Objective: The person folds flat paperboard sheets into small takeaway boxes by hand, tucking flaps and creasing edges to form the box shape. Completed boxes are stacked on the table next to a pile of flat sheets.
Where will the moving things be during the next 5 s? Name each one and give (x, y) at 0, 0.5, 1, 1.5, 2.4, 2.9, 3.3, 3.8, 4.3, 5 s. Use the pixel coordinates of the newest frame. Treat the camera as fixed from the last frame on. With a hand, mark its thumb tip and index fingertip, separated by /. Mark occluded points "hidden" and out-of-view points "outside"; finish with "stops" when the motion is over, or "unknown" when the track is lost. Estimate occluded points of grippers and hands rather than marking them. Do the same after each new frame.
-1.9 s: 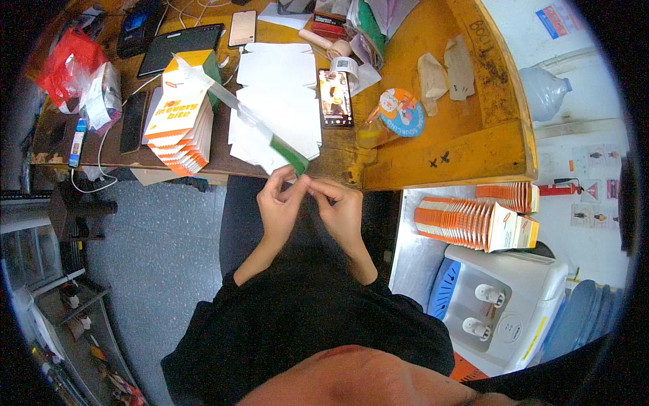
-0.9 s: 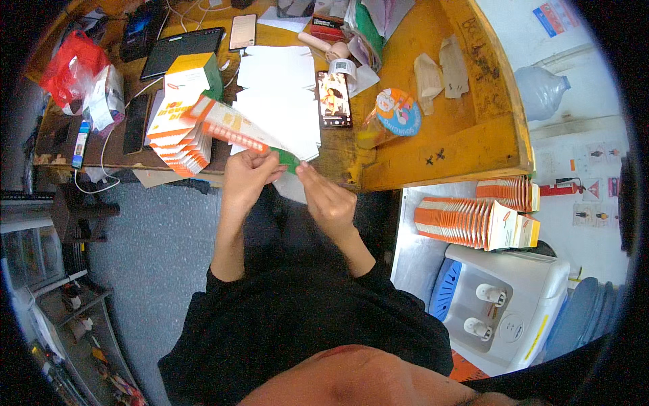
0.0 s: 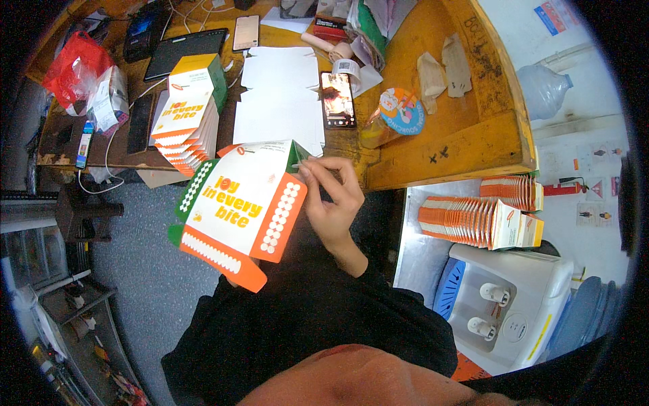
printed paperboard takeaway box: (243, 201) (234, 197) (285, 158) (266, 171) (240, 204) (231, 204) (232, 204) (247, 156) (278, 141) (259, 154)
left hand: (271, 176)/(262, 153) (276, 185)/(267, 163) (312, 205)/(305, 178) (243, 182)/(236, 173) (267, 196)/(260, 192) (263, 197)/(249, 186) (267, 200)/(252, 188) (282, 231)/(277, 208) (279, 196)/(291, 174) (302, 191)/(304, 172)
right hand: (306, 172)/(306, 162) (295, 186)/(284, 175) (307, 190)/(304, 169) (289, 186)/(282, 169) (280, 200)/(280, 190) (285, 206)/(283, 197) (286, 210)/(284, 203) (315, 223)/(303, 203) (324, 168)/(320, 161) (318, 161)/(314, 156)

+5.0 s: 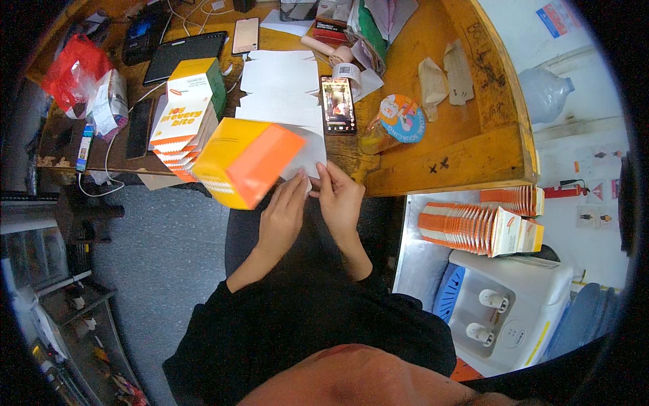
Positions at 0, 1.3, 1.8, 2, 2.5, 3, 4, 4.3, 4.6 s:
printed paperboard takeaway box: (259, 160) (242, 164) (243, 166) (249, 147) (261, 169) (282, 219) (289, 183) (261, 204) (262, 166)
left hand: (301, 198)/(303, 180) (286, 151)/(289, 147) (286, 160)/(283, 146) (295, 171)/(290, 153) (266, 180)/(262, 158) (244, 191)/(233, 159) (251, 182)/(252, 164) (209, 163)/(244, 153) (290, 199)/(287, 182)
right hand: (317, 168)/(314, 163) (309, 161)/(303, 154) (306, 164)/(300, 156) (308, 169)/(304, 162) (309, 173)/(334, 152) (323, 191)/(307, 152) (315, 175)/(312, 169) (303, 203)/(281, 206) (298, 197)/(302, 164)

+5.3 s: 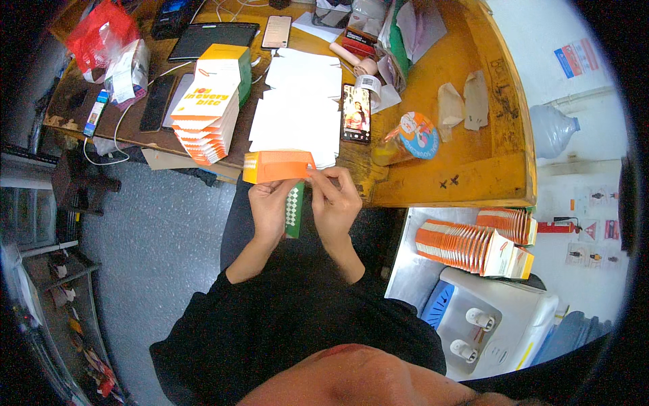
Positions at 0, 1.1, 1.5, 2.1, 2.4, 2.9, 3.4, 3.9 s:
printed paperboard takeaway box: (282, 178) (264, 182) (302, 213) (282, 227) (310, 177) (233, 176) (208, 135) (214, 41)
left hand: (296, 179)/(297, 173) (217, 172)/(232, 155) (236, 168)/(250, 178) (264, 199)/(266, 196) (236, 180)/(226, 167) (227, 191)/(221, 165) (192, 143)/(182, 113) (162, 49)/(184, 45)
right hand: (316, 178)/(313, 168) (315, 146)/(329, 107) (308, 184)/(317, 155) (306, 214)/(299, 193) (343, 177)/(345, 161) (256, 228)/(247, 198) (225, 161)/(262, 81) (228, 46)/(252, 9)

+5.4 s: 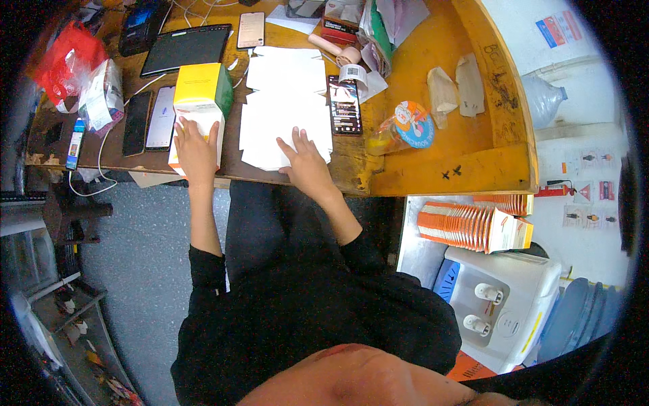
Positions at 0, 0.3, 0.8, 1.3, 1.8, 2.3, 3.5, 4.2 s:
printed paperboard takeaway box: (201, 107) (200, 104) (209, 87) stops
printed paperboard takeaway box: (286, 106) (287, 108) (312, 130) (341, 186) (289, 207) (287, 217) (345, 152) (292, 140)
left hand: (215, 123)/(191, 123) (203, 119)/(191, 117) (259, 160)/(256, 131) (233, 235)/(221, 199) (216, 223)/(201, 229) (260, 229)/(264, 233) (303, 245)/(303, 243) (319, 217)/(316, 206)
right hand: (280, 171)/(280, 138) (284, 162)/(277, 139) (352, 170)/(340, 160) (275, 248)/(271, 209) (288, 233)/(286, 218) (291, 234)/(297, 222) (394, 198)/(373, 173) (331, 198)/(329, 193)

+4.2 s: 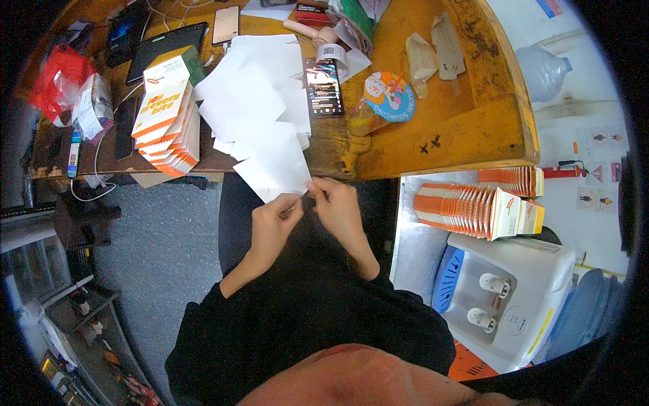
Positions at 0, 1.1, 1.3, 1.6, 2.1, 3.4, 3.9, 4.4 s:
printed paperboard takeaway box: (253, 127) (272, 177) (257, 186) (244, 190) (227, 207) (139, 188) (142, 176) (166, 234)
left hand: (300, 205)/(297, 194) (324, 205)/(324, 195) (321, 205)/(318, 195) (315, 206)/(309, 195) (295, 207)/(283, 196) (226, 216)/(193, 209) (228, 222)/(194, 211) (240, 214)/(222, 195)
right hand: (311, 184)/(310, 179) (344, 213)/(340, 202) (345, 219)/(338, 204) (339, 219)/(330, 206) (324, 218)/(313, 209) (254, 219)/(245, 186) (246, 215)/(232, 191) (254, 217)/(240, 196)

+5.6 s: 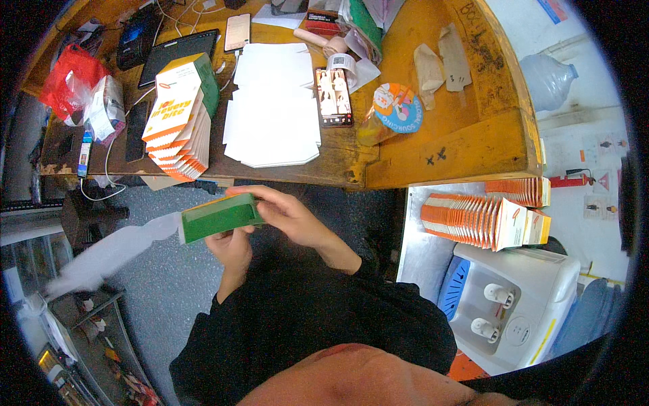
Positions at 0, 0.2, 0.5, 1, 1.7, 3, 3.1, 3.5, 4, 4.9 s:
printed paperboard takeaway box: (167, 228) (174, 221) (147, 213) (125, 179) (184, 124) (210, 236) (211, 237) (212, 244) (156, 200) (270, 204)
left hand: (242, 219)/(228, 203) (249, 213)/(237, 199) (251, 207)/(241, 203) (206, 222)/(183, 230) (263, 203)/(239, 181) (231, 212)/(214, 198) (231, 213)/(215, 198) (229, 214)/(216, 201) (215, 210)/(203, 201) (240, 201)/(248, 183)
right hand: (256, 205)/(232, 190) (264, 200)/(238, 191) (255, 197)/(239, 186) (296, 134)/(303, 121) (245, 196)/(240, 156) (259, 200)/(254, 192) (258, 200)/(253, 192) (252, 211)/(245, 200) (294, 164)/(290, 155) (295, 165)/(296, 154)

